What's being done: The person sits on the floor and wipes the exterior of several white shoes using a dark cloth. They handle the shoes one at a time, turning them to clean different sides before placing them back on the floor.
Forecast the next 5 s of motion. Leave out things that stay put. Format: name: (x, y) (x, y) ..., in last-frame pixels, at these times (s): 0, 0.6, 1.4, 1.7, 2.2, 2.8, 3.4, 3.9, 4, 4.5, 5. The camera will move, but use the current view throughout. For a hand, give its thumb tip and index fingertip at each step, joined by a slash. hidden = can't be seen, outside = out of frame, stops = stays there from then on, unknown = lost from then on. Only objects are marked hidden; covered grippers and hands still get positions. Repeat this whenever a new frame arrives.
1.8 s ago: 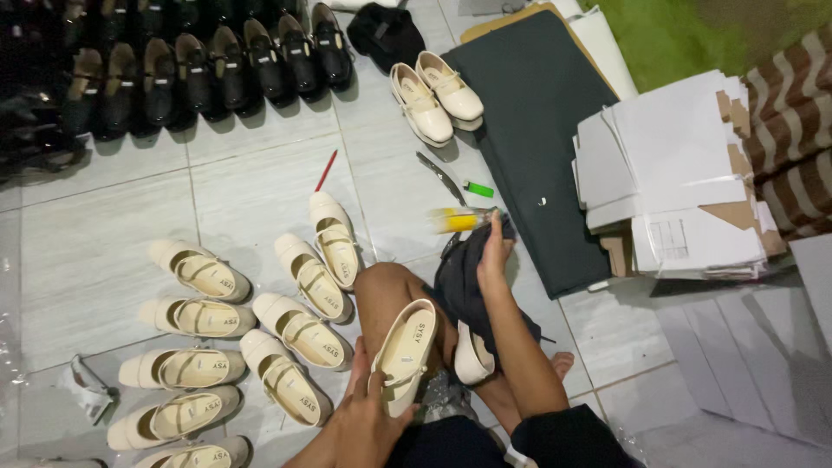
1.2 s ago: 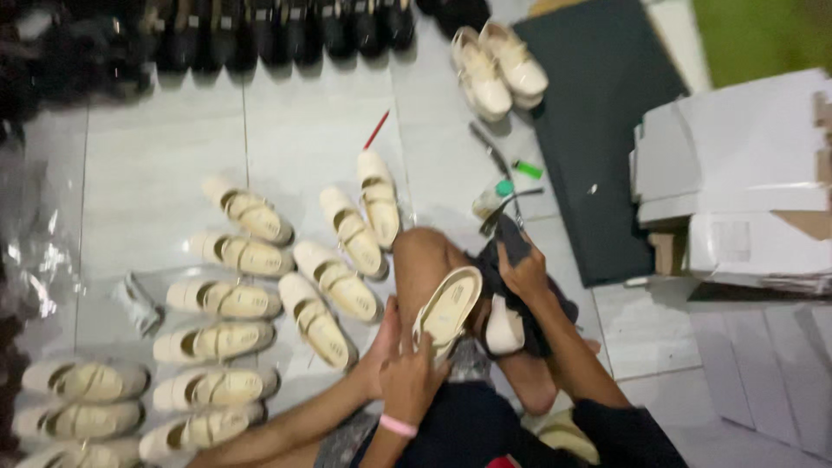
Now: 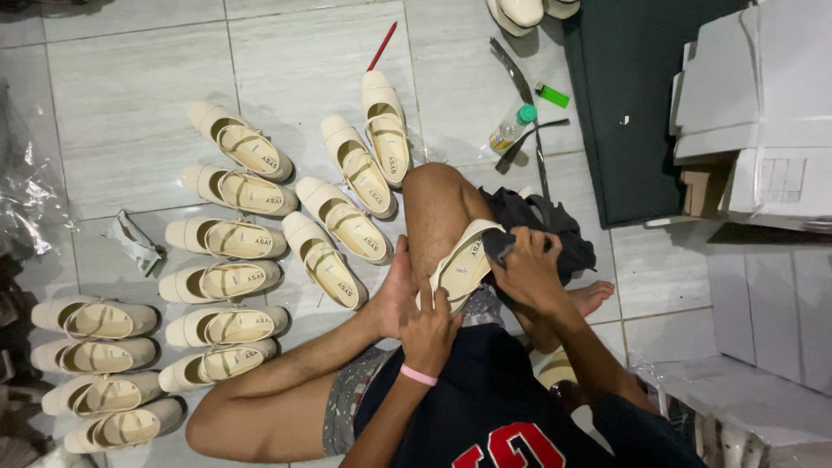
cream Mary Jane shoe: (463, 268) (464, 270) (460, 269) (459, 268) (437, 270) (414, 272) (413, 275) (402, 280) (400, 292) (407, 369) (414, 311)
dark cloth: (536, 234) (536, 244) (536, 244) (533, 240) (532, 232) (500, 255) (490, 263) (476, 281) (476, 286) (488, 287) (499, 259)
left hand: (456, 322)/(439, 295) (455, 319)/(440, 293) (459, 315)/(441, 294) (459, 320)/(442, 292) (440, 307)/(425, 285) (381, 286)/(379, 261) (401, 319)/(402, 279) (413, 328)/(395, 296) (426, 341)/(401, 309) (418, 413)/(408, 354) (468, 352)/(455, 300)
right hand: (490, 261)/(503, 246) (483, 296)/(501, 284) (474, 283)/(495, 261) (479, 271)/(495, 255) (560, 231)/(551, 216) (467, 286)/(468, 267) (443, 321)/(466, 289) (452, 367)/(451, 310) (460, 359)/(458, 319) (487, 359)/(487, 326) (478, 293)/(491, 275)

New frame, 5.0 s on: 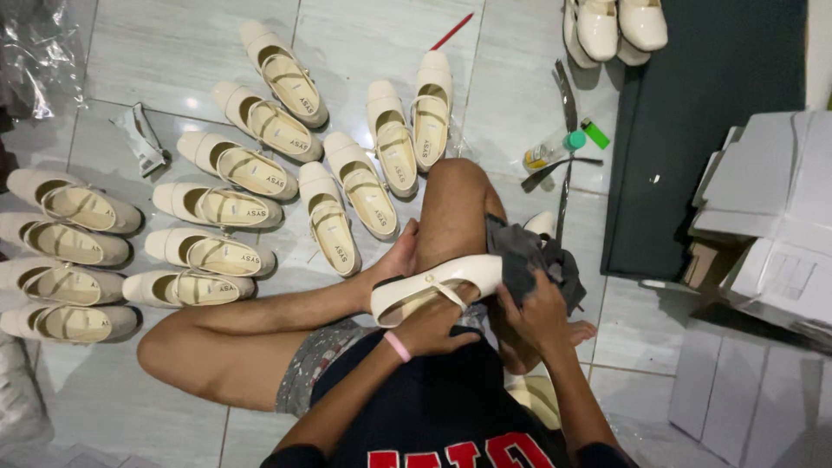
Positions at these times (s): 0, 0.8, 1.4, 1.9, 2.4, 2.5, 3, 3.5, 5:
cream Mary Jane shoe: (437, 287) (461, 263) (462, 260) (467, 292) (462, 283) (460, 279) (467, 282) (469, 301) (432, 221)
dark cloth: (533, 260) (557, 261) (561, 245) (550, 252) (533, 259) (538, 245) (544, 244) (553, 216) (544, 231)
small clear bottle with green cap: (553, 151) (553, 151) (553, 151) (553, 151) (553, 151) (553, 151) (553, 151) (555, 150) (534, 174)
left hand: (479, 340)/(481, 287) (502, 321)/(489, 250) (502, 317)/(486, 245) (434, 213)/(479, 241) (421, 208)/(476, 242) (418, 207)/(471, 246) (445, 274)/(476, 276) (440, 249)/(474, 269) (405, 241)/(421, 206)
right hand: (503, 286)/(520, 274) (509, 266)/(534, 254) (499, 258)/(523, 233) (496, 277)/(519, 258) (480, 313)/(487, 295) (494, 282)/(503, 269) (548, 245)/(563, 241) (565, 144)/(598, 133) (517, 233)/(530, 222)

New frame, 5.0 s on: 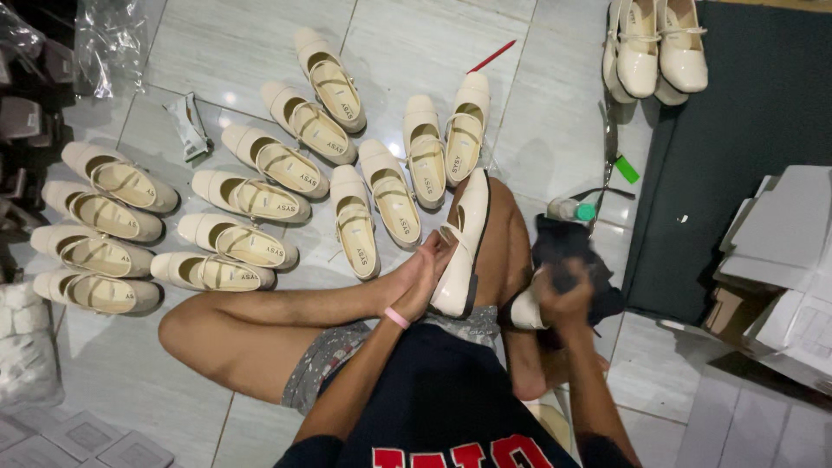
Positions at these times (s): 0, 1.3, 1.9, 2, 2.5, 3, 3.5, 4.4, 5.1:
cream Mary Jane shoe: (463, 244) (444, 267) (440, 268) (429, 266) (433, 264) (423, 260) (436, 272) (488, 290) (485, 292)
dark cloth: (569, 266) (529, 308) (524, 314) (522, 305) (525, 307) (522, 313) (521, 312) (537, 302) (527, 311)
left hand: (436, 261)/(452, 228) (439, 280)/(448, 265) (438, 289)/(436, 260) (440, 290)/(436, 263) (439, 282)/(438, 257) (429, 284)/(416, 256) (436, 284)/(430, 258) (434, 277)/(451, 261) (413, 282)/(426, 280)
right hand: (542, 265)/(556, 256) (496, 329)/(500, 324) (502, 325)/(514, 327) (500, 320)/(520, 313) (505, 319)/(521, 326) (493, 333)/(508, 327) (489, 330)/(518, 328) (486, 315)/(480, 307) (477, 338)/(477, 328)

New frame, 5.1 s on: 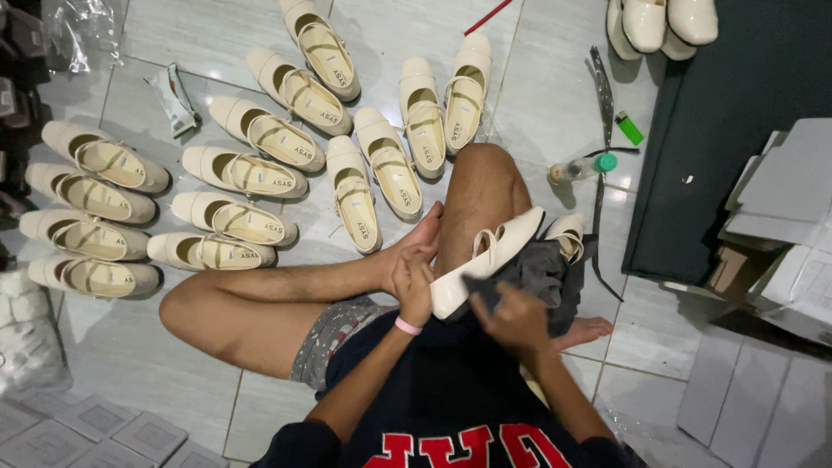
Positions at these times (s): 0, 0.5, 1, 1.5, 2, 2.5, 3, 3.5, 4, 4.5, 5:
cream Mary Jane shoe: (487, 263) (483, 266) (487, 270) (488, 278) (486, 267) (482, 260) (474, 255) (474, 251) (470, 257) (483, 250) (470, 251)
dark cloth: (530, 279) (547, 276) (537, 281) (532, 286) (527, 295) (529, 286) (530, 283) (525, 292) (559, 280) (571, 291) (593, 296)
left hand: (414, 255)/(427, 253) (411, 258)/(422, 268) (419, 256)/(430, 261) (430, 244)/(450, 244) (406, 277)/(459, 253) (399, 277)/(457, 259) (387, 264)/(439, 254) (390, 260)/(440, 256) (468, 308)/(448, 264) (495, 276)/(488, 268) (486, 275)/(478, 267)
right hand: (480, 309)/(480, 298) (517, 266)/(522, 266) (508, 285)/(525, 294) (486, 305)/(487, 299) (459, 342)/(492, 328) (464, 335)/(494, 317) (467, 338)/(481, 291) (490, 341)/(502, 337) (617, 238)/(620, 219) (604, 295)/(591, 278) (682, 310)/(690, 266)

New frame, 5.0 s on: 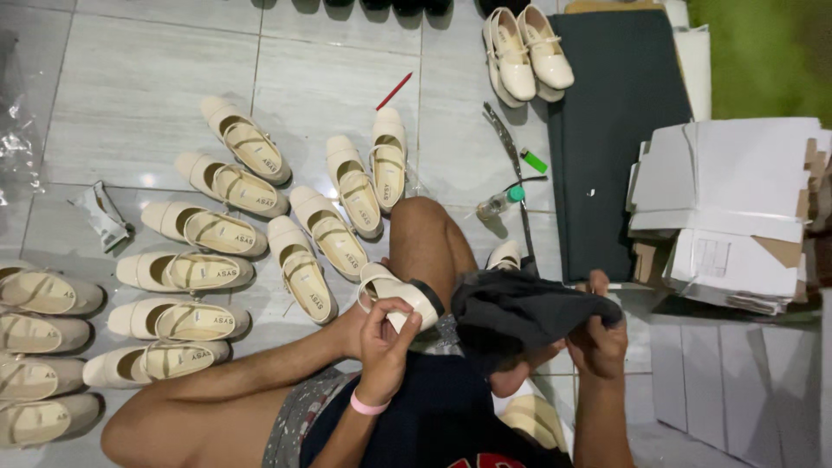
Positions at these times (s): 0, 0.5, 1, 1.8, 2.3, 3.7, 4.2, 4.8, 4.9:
cream Mary Jane shoe: (399, 296) (401, 306) (359, 302) (369, 281) (410, 290) (413, 279) (380, 314) (369, 322) (369, 320)
dark cloth: (523, 316) (506, 311) (486, 314) (500, 299) (501, 309) (464, 303) (473, 301) (466, 307) (465, 306)
small clear bottle with green cap: (501, 203) (501, 203) (496, 218) (544, 197) (525, 219) (509, 214) stops
left hand: (418, 316)/(410, 310) (416, 320)/(405, 305) (355, 350)/(335, 279) (404, 375)/(340, 284) (401, 350)/(394, 268) (382, 287)/(378, 262) (426, 342)/(373, 277) (450, 379)/(388, 297) (455, 386)/(390, 299)
right hand: (595, 312)/(593, 273) (561, 246)/(563, 251) (490, 214)/(511, 206) (574, 216)/(573, 219) (534, 213)/(557, 215) (404, 361)/(432, 337) (442, 358)/(464, 349) (441, 365)/(454, 348) (442, 364)/(455, 350)

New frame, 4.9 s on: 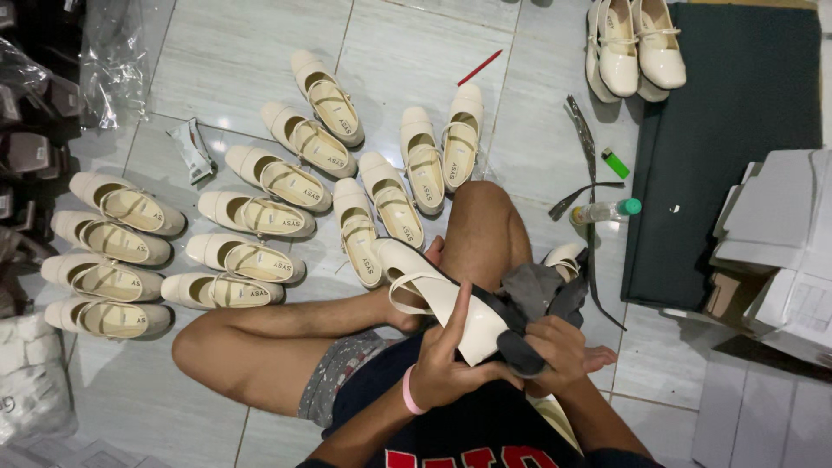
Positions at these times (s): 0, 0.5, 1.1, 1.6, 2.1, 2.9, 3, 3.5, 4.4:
cream Mary Jane shoe: (439, 298) (433, 297) (443, 305) (420, 302) (459, 316) (470, 296) (467, 305) stops
left hand: (517, 379)/(465, 281) (514, 376)/(471, 281) (508, 362)/(453, 274) (492, 342)/(452, 268) (436, 355)/(451, 269) (458, 296)/(466, 259) (469, 322)/(466, 272) (466, 327)/(464, 282) (475, 329)/(466, 280)
right hand: (502, 355)/(519, 343) (495, 357)/(515, 343) (505, 359)/(526, 341) (506, 352)/(525, 344) (475, 348)/(502, 344) (470, 334)/(493, 322) (466, 344)/(495, 325) (474, 344)/(503, 341) (484, 332)/(514, 337)

